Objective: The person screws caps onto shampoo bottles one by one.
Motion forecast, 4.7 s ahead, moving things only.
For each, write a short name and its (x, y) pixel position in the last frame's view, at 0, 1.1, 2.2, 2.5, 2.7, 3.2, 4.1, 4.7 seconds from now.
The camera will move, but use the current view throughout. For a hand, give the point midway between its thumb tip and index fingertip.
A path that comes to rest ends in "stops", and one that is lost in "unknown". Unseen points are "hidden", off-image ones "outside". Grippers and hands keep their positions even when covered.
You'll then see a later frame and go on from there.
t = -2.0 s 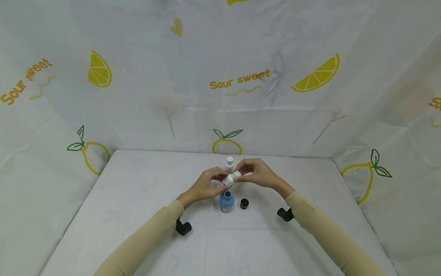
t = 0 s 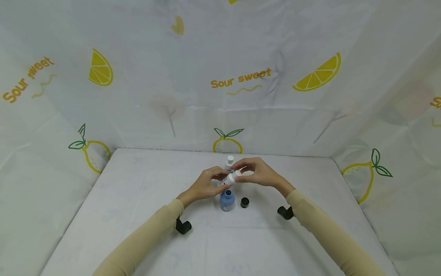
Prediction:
left hand: (235, 182) (234, 181) (234, 182) (235, 182) (234, 182) (231, 182) (231, 201) (233, 201)
right hand: (239, 176) (239, 176) (241, 173) (246, 175) (249, 177) (250, 180) (251, 190) (250, 202)

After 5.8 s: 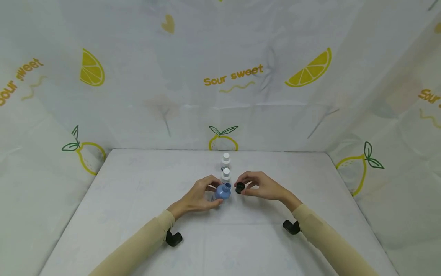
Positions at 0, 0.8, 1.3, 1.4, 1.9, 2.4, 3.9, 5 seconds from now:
right hand: (243, 190) (239, 190) (235, 191) (234, 191) (233, 192) (235, 193) stops

